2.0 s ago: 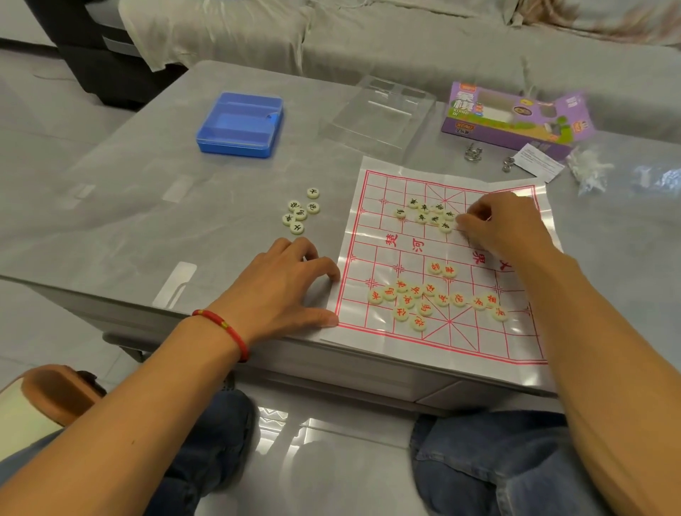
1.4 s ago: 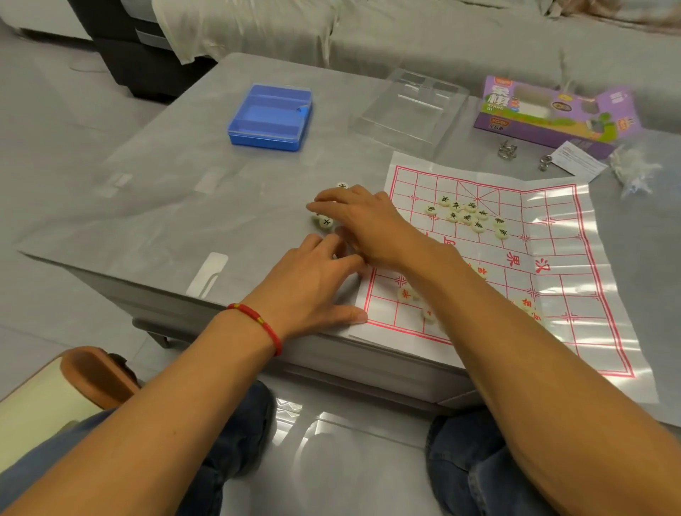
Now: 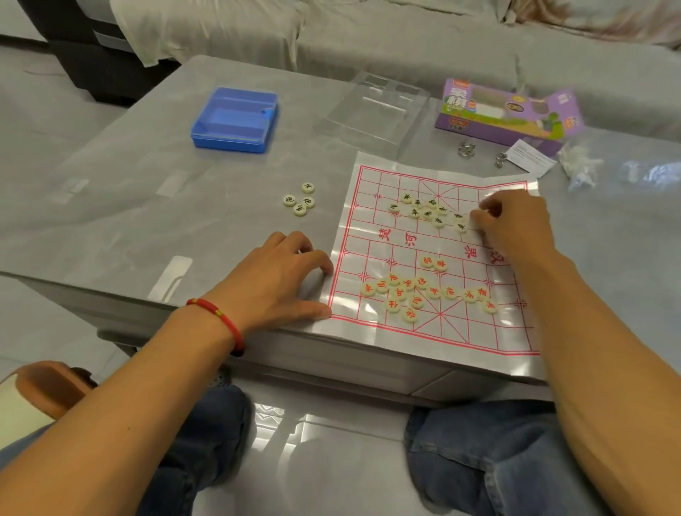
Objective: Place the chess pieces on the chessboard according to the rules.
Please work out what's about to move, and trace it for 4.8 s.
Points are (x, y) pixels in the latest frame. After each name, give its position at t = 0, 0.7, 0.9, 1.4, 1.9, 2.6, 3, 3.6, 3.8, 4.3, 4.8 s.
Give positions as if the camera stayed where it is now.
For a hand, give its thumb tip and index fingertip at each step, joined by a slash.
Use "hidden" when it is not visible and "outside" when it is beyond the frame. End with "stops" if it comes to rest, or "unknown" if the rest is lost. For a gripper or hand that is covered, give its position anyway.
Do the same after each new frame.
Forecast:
black-lettered chess piece: (308, 187) (308, 187) (308, 187) (308, 187) (308, 187) (308, 187) (322, 187) (345, 186) (451, 189) (503, 207) (503, 207)
black-lettered chess piece: (289, 200) (289, 200) (289, 200) (289, 200) (289, 200) (289, 200) (289, 200) (341, 189) (446, 192) (506, 221) (512, 216)
black-lettered chess piece: (308, 201) (308, 201) (305, 204) (316, 213) (395, 215) (496, 218) stops
black-lettered chess piece: (300, 209) (300, 209) (296, 209) (308, 217) (393, 221) (498, 227) stops
black-lettered chess piece: (387, 218) (476, 213) stops
black-lettered chess piece: (391, 225) (482, 222) stops
left hand: (338, 308)/(334, 264) (337, 307)/(335, 262) (336, 307)/(335, 261) (337, 306)/(335, 262) (336, 308)/(334, 264) (338, 306)/(335, 264) (337, 306)/(334, 262) (337, 303)/(333, 262) (339, 292)/(333, 264) (342, 281)/(332, 263) (353, 254)/(354, 219)
right hand: (473, 210)/(480, 208) (308, 207)/(300, 187) (297, 213)/(298, 202) (304, 216)/(304, 206) (484, 205)/(489, 203) (396, 194)/(392, 185) (296, 206)/(294, 178) (339, 188)/(340, 177) (446, 187)/(449, 179) (511, 200)/(505, 208) (525, 236)/(516, 222)

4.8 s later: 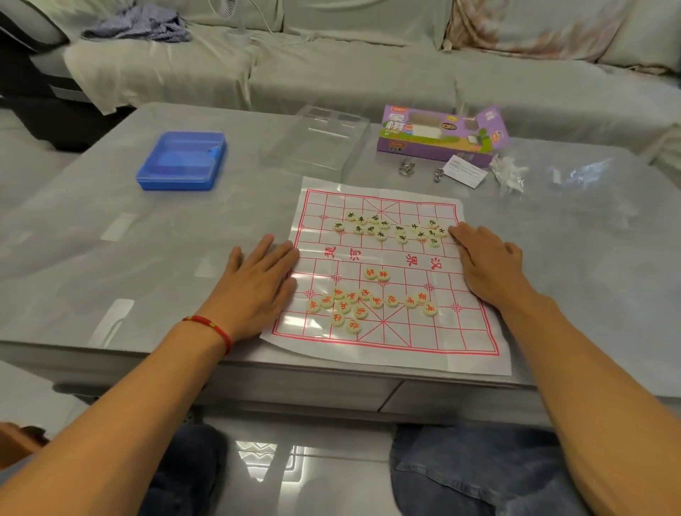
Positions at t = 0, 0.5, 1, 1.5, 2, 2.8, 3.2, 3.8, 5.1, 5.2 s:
red soldier chess piece: (430, 310) (430, 310) (430, 310) (437, 297) (474, 284) (474, 280) hidden hidden (476, 282) (476, 282)
red soldier chess piece: (411, 301) (411, 301) (411, 301) (411, 301) (411, 301) (411, 301) (412, 293) (435, 276) hidden hidden
left hand: (296, 278)/(296, 245) (306, 273)/(300, 233) (304, 325)/(298, 274) (365, 299)/(367, 267) (385, 286)/(387, 257) (377, 290)/(378, 261) (380, 290)/(380, 262) (364, 278)/(364, 251) (347, 285)/(354, 262) (357, 288)/(363, 265)
right hand: (460, 244)/(453, 232) (458, 245)/(449, 230) (456, 322)/(451, 299) (432, 297)/(441, 290) (474, 287)/(474, 273) (469, 283)/(471, 265) (407, 299)/(406, 283) (437, 280)/(431, 257) (378, 299)/(374, 281) (381, 295)/(379, 280)

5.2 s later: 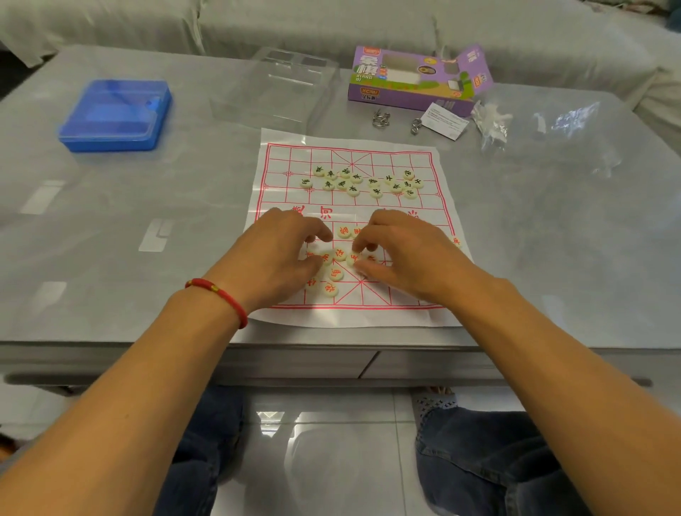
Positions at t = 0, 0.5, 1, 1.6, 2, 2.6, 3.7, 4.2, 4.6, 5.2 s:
red soldier chess piece: (356, 259) (359, 238) (360, 240) hidden hidden hidden hidden hidden hidden hidden
red soldier chess piece: (326, 256) (326, 256) (326, 256) (325, 257) (309, 238) (304, 239) hidden hidden hidden hidden
red soldier chess piece: (317, 269) (317, 269) (317, 269) (317, 269) (317, 269) (317, 269) hidden (269, 233) (257, 237) (253, 237)
left hand: (326, 255)/(332, 230) (329, 246)/(332, 223) (310, 243)/(311, 221) (294, 247)/(299, 223) (272, 242)/(274, 219) (257, 254)/(268, 224) (254, 265)/(245, 225) (251, 305)/(242, 237) (253, 305)/(243, 240) (258, 293)/(253, 233)
right hand: (353, 261)/(351, 246) (353, 240)/(361, 229) (352, 241)/(364, 233) (323, 255)/(320, 241) (312, 234)/(304, 223) (307, 235)/(301, 224) (264, 232)/(283, 223) (275, 231)/(264, 220) (254, 233)/(265, 223) (283, 257)/(278, 244)

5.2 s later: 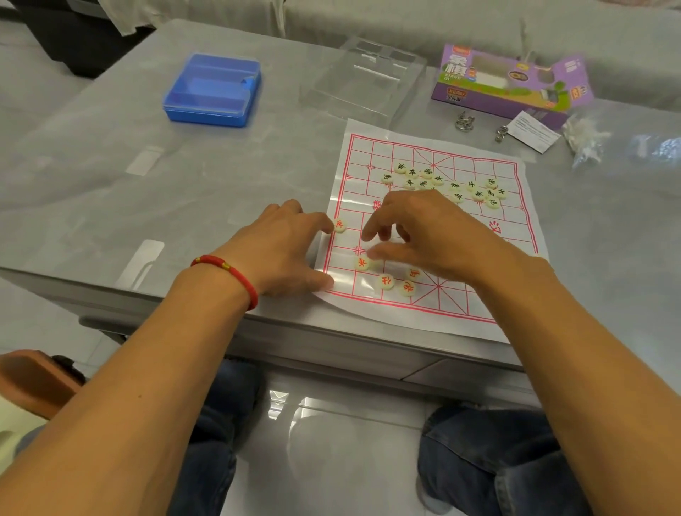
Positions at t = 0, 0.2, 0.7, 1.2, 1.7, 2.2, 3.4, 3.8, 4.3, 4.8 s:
red chariot chess piece: (362, 263) (360, 262) (326, 284) (326, 284) (324, 289) stops
red horse chess piece: hidden hidden hidden hidden (374, 258) (372, 275) (355, 293) stops
left hand: (339, 281)/(337, 221) (326, 298)/(336, 232) (324, 300)/(337, 232) stops
right hand: (367, 249)/(362, 236) (360, 263)/(353, 249) (319, 287)/(326, 270) (319, 283)/(323, 265) (373, 257)/(363, 241) (388, 260)/(377, 249) (352, 299)/(355, 280) (419, 264)/(416, 249) (423, 274)/(416, 258) (413, 262)/(408, 245)

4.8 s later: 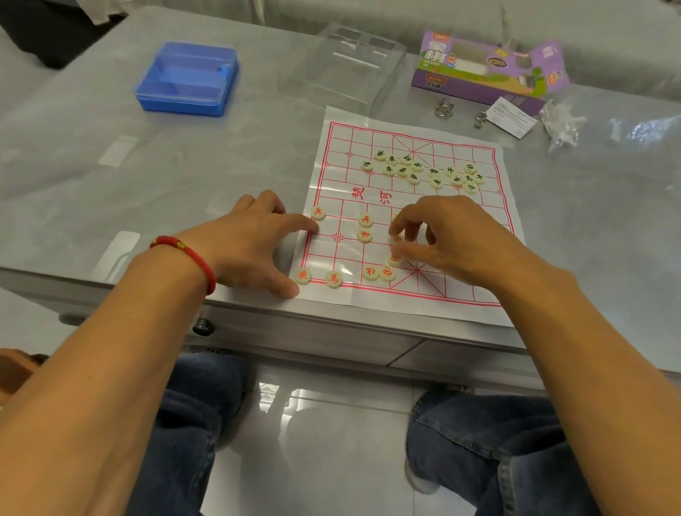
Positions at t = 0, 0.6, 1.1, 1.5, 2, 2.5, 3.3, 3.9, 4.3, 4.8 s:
red chariot chess piece: (365, 235) (361, 237) (440, 231) (526, 298) (527, 303) (534, 306) stops
red cannon chess piece: (429, 251) (429, 251) (429, 251) (429, 251) (429, 251) (429, 251) (456, 246) (494, 260) (495, 259) hidden
left hand: (302, 289)/(318, 221) (302, 288)/(318, 219) (302, 289)/(317, 220) (300, 277)/(309, 221) (323, 251)/(322, 213) (317, 246)/(312, 218) (319, 255)/(317, 224) stops
right hand: (391, 247)/(387, 230) (352, 242)/(348, 226) (436, 242)/(425, 218) (524, 307)/(516, 273) (526, 313)/(526, 291) (533, 319)/(527, 294) (455, 249)/(447, 235) (489, 269)/(485, 245) (487, 264)/(483, 246) (465, 251)/(456, 230)

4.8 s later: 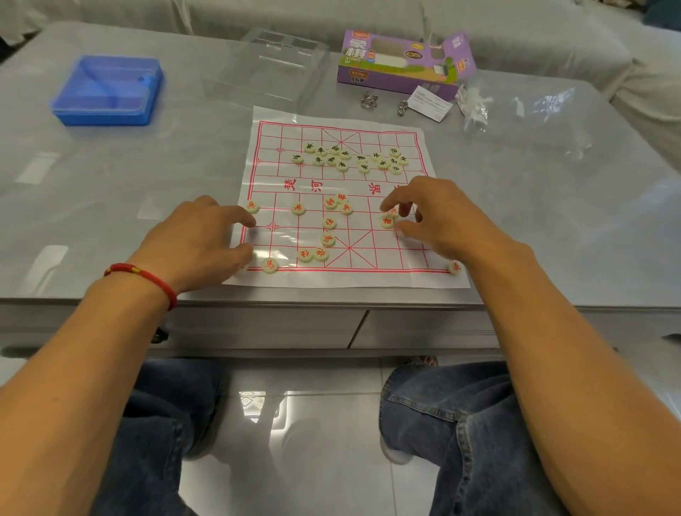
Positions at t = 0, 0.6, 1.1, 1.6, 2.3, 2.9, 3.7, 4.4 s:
red elephant chess piece: (387, 221) (404, 263) stops
red advisor chess piece: (330, 223) (330, 223) (330, 223) (330, 223) (330, 223) (333, 223) (379, 264) (380, 265)
right hand: (391, 224)/(381, 207) (402, 269)/(401, 256) (401, 274)/(398, 257) (405, 273)/(397, 257) (351, 222)/(343, 205) (334, 228)/(326, 215) (375, 269)/(373, 252) (327, 207)/(326, 188)

